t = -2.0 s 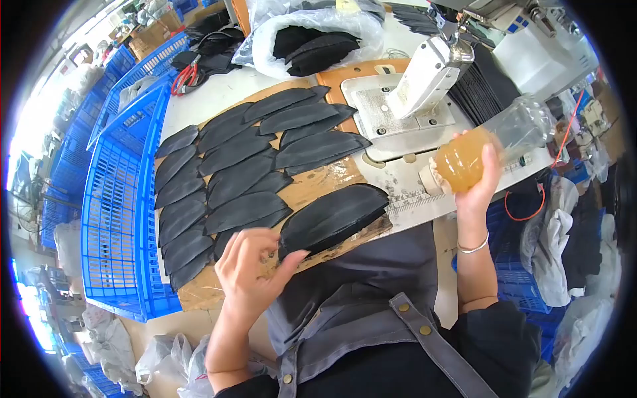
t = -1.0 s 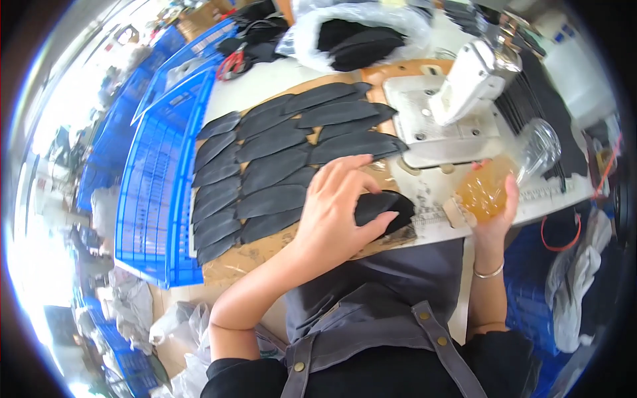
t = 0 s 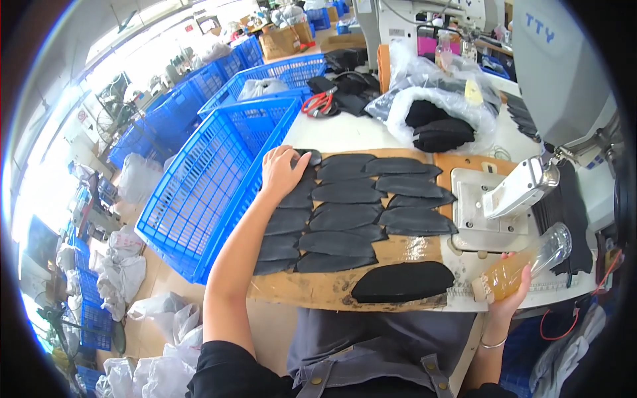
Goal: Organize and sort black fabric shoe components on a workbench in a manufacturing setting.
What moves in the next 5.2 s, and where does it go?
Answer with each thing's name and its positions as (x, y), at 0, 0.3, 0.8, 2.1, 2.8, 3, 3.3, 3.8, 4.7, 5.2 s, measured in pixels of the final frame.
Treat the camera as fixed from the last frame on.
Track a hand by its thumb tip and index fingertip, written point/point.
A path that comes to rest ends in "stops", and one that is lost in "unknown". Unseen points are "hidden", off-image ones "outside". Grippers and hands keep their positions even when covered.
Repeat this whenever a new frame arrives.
clear plastic glue bottle: (524, 265) (524, 263) (524, 262) (395, 227) (514, 232) (518, 256) (384, 240) (542, 257) (525, 265) (527, 265)
black leaf-shaped fabric piece: (403, 280) (403, 280) (403, 280) (403, 280) (403, 280) (403, 280) (403, 280) (403, 280) (418, 264) (297, 222)
left hand: (309, 158)/(297, 160) (308, 167)/(300, 164) (306, 169)/(299, 164) (350, 305)/(362, 292) (348, 303)/(362, 289) (345, 302)/(360, 289) (345, 303)/(359, 291) (357, 296)/(345, 287) (417, 273)/(414, 263) (281, 210)/(278, 218)
right hand: (527, 268)/(516, 253) (529, 265)/(518, 252) (528, 263)/(518, 250) (347, 281)/(381, 220) (481, 253)/(518, 224) (481, 269)/(515, 226) (353, 296)/(386, 236) (529, 257)/(542, 245) (526, 269)/(515, 253) (531, 270)/(522, 252)

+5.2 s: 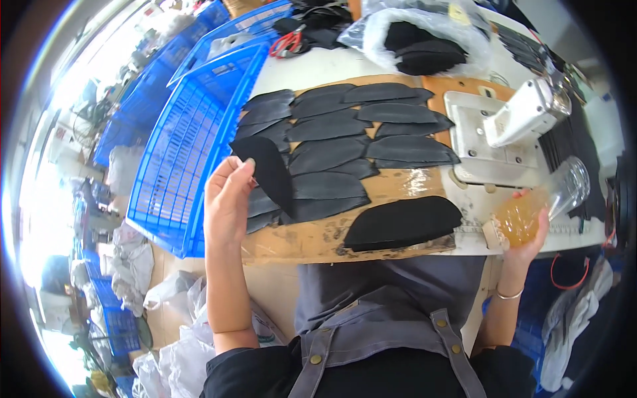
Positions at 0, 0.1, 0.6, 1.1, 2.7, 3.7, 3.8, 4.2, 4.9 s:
clear plastic glue bottle: (538, 204) (538, 206) (537, 204) (543, 191) (486, 163) (544, 210) (566, 219) (539, 213) (541, 215)
black leaf-shaped fabric piece: (269, 171) (235, 151) (265, 139) stops
black leaf-shaped fabric piece: (403, 220) (403, 220) (403, 220) (403, 220) (403, 220) (403, 220) (403, 220) (421, 217) (319, 174)
left hand: (247, 161)/(245, 171) (221, 153)/(222, 163) (275, 139)/(265, 138) (351, 259)/(358, 234) (341, 251)/(354, 236) (337, 248)/(345, 240) (343, 246)/(337, 241) (424, 244)/(426, 219) (294, 157)/(290, 162)
right hand: (544, 210)/(532, 188) (546, 212)/(533, 190) (547, 210)/(532, 188) (547, 213)/(537, 159) (419, 215)/(466, 158) (473, 226)/(499, 196) (523, 216)/(544, 194) (544, 220)/(531, 197) (544, 225)/(533, 196)

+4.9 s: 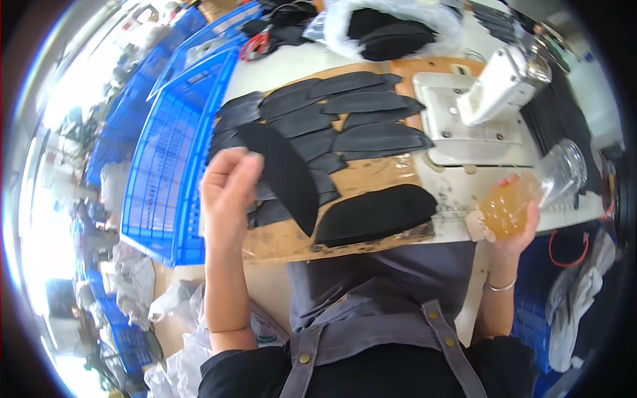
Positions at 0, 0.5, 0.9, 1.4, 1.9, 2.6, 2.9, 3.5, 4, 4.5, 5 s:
clear plastic glue bottle: (530, 192) (529, 189) (536, 194) (318, 152) (355, 132) (448, 164) (271, 206) (528, 183) (527, 187) (528, 186) (531, 183)
black leaf-shaped fabric piece: (284, 174) (232, 170) (226, 175) stops
black leaf-shaped fabric piece: (376, 212) (376, 212) (376, 212) (376, 212) (376, 212) (376, 212) (376, 212) (376, 212) (397, 207) (279, 182) (229, 196)
left hand: (251, 162)/(248, 167) (231, 176)/(223, 172) (266, 219)/(264, 206) (319, 252)/(320, 241) (320, 251)/(325, 235) (316, 252)/(320, 238) (312, 254)/(314, 239) (382, 241)/(374, 222) (391, 226)/(383, 205) (252, 174)/(248, 178) (232, 204)/(222, 204)
right hand: (534, 203)/(519, 173) (539, 196)/(522, 171) (546, 213)/(530, 163) (289, 246)/(306, 156) (317, 211)/(340, 140) (339, 236)/(374, 159) (308, 261)/(316, 184) (537, 187)/(523, 166) (529, 193)/(513, 168) (534, 193)/(518, 170) (539, 186)/(523, 166)

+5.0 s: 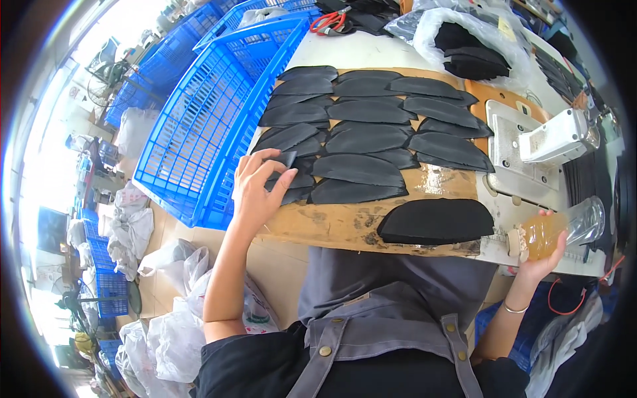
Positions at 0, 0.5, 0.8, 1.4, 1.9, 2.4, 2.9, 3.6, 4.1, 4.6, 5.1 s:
clear plastic glue bottle: (557, 230) (561, 231) (571, 227) (400, 143) (532, 164) (545, 208) (550, 220) (552, 233) stops
black leaf-shaped fabric piece: (436, 219) (436, 219) (436, 219) (436, 219) (436, 219) (436, 219) (436, 219) (463, 221) (457, 219) (304, 149) (276, 188)
left hand: (288, 172)/(277, 169) (291, 177)/(286, 159) (357, 236)/(370, 214) (370, 246)/(380, 235) (372, 246)/(389, 230) (369, 245)/(385, 231) (367, 245)/(380, 232) (461, 240)/(474, 213) (457, 229)/(460, 210) (281, 136)/(276, 144) (290, 196)/(279, 196)
right hand: (563, 235)/(555, 213) (566, 235)/(557, 213) (573, 243)/(574, 196) (364, 228)/(402, 149) (460, 207)/(510, 158) (455, 238)/(526, 185) (468, 235)/(506, 194) (559, 239)/(550, 211) (558, 239)/(549, 213) (559, 241)/(551, 215) (562, 232)/(551, 209)

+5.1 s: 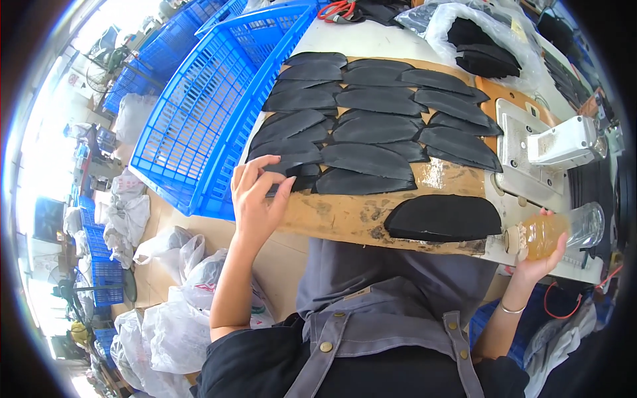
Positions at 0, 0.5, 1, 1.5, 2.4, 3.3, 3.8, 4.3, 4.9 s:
clear plastic glue bottle: (554, 232) (575, 251) (521, 156) (455, 124) (422, 145) (566, 240) (553, 233) stops
black leaf-shaped fabric piece: (443, 216) (443, 216) (443, 216) (443, 216) (443, 216) (443, 216) (462, 214) (451, 192) (274, 178)
left hand: (293, 186)/(282, 184) (294, 195)/(293, 180) (382, 243)/(396, 223) (378, 241)/(393, 226) (371, 238)/(383, 231) (437, 237)/(441, 217) (462, 233)/(465, 206) (455, 202)/(451, 189) (271, 195)/(264, 192)
right hand: (564, 236)/(555, 213) (580, 256)/(577, 224) (437, 213)/(488, 133) (402, 206)/(453, 136) (388, 230)/(451, 152) (574, 246)/(567, 219) (559, 240)/(549, 210) (557, 240)/(547, 210) (562, 241)/(554, 213)

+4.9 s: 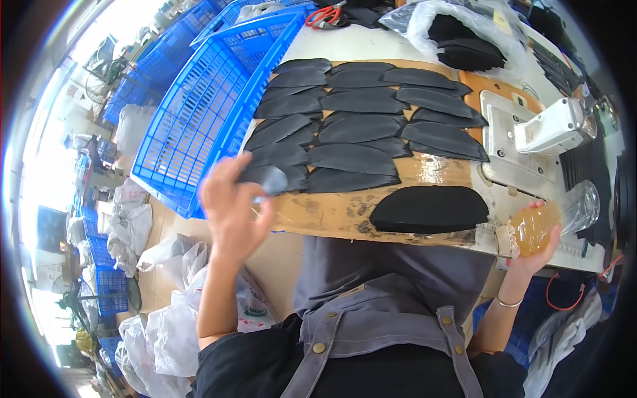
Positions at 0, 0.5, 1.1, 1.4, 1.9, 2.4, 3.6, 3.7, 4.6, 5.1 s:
clear plastic glue bottle: (549, 220) (550, 221) (551, 219) (540, 185) (382, 118) (465, 120) (545, 213) (573, 222) (546, 219) (544, 217)
black leaf-shaped fabric piece: (262, 180) (268, 198) (275, 202) stops
black leaf-shaped fabric piece: (430, 207) (430, 207) (430, 207) (430, 207) (430, 207) (430, 207) (430, 207) (430, 207) (421, 191) (289, 71)
left hand: (259, 195)/(252, 193) (285, 215)/(270, 206) (281, 206)/(268, 195) (362, 242)/(373, 218) (370, 235)/(378, 221) (370, 237)/(384, 220) (365, 234)/(377, 221) (367, 233)/(373, 221) (442, 204)/(438, 194) (293, 64)/(287, 69)
right hand: (557, 228)/(547, 200) (560, 226)/(550, 201) (566, 236)/(554, 192) (531, 208)/(534, 148) (352, 207)/(386, 131) (396, 184)/(446, 129) (454, 224)/(489, 185) (525, 217)/(567, 203) (553, 228)/(541, 197) (553, 230)/(542, 199)

